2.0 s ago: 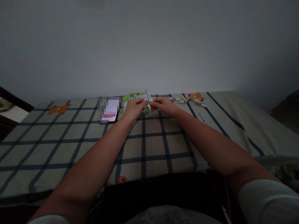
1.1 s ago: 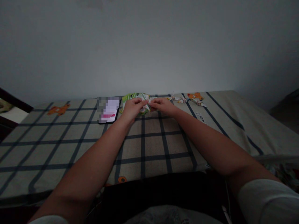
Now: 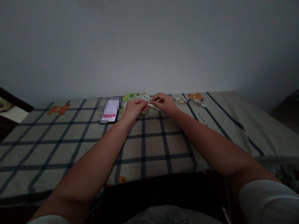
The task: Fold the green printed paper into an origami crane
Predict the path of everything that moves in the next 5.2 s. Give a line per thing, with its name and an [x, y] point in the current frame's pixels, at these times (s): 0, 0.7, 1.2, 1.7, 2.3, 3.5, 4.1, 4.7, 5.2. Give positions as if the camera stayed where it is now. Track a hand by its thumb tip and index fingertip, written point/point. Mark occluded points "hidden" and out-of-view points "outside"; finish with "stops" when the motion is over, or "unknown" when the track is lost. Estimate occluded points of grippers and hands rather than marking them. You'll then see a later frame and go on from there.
right hand: [150, 103]/[152, 102] [150, 104]/[150, 104] [151, 101]/[150, 102] [150, 102]/[150, 102] [150, 103]/[149, 102] [151, 100]/[151, 97] [151, 100]/[153, 94] [150, 101]/[151, 101] [152, 98]/[151, 100]

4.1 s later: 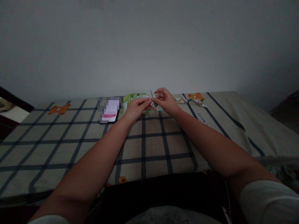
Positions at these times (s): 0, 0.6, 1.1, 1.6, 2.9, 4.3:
right hand: [151, 100]/[153, 94] [151, 101]/[152, 101] [152, 98]/[151, 100] [151, 99]/[151, 100] [150, 101]/[149, 103] [150, 100]/[153, 103]

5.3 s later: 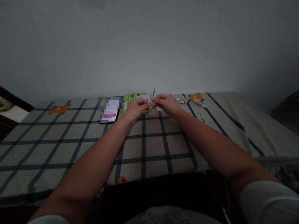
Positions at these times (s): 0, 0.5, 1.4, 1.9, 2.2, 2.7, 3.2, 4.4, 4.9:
left hand: [154, 104]/[152, 104] [151, 99]/[149, 100] [149, 99]/[147, 97] [149, 98]/[148, 95] [147, 98]/[147, 96] [149, 100]/[148, 96] [150, 101]/[148, 96] [151, 102]/[149, 99] [152, 102]/[150, 101]

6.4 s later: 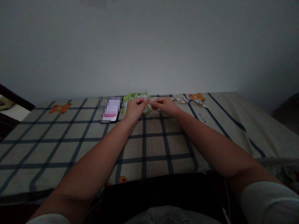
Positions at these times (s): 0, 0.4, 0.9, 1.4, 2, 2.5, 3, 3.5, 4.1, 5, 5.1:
right hand: [150, 104]/[152, 108] [149, 104]/[151, 107] [150, 103]/[152, 104] [151, 102]/[153, 104] [152, 98]/[154, 102] [151, 100]/[154, 104] [151, 100]/[154, 104] [151, 101]/[154, 103] stops

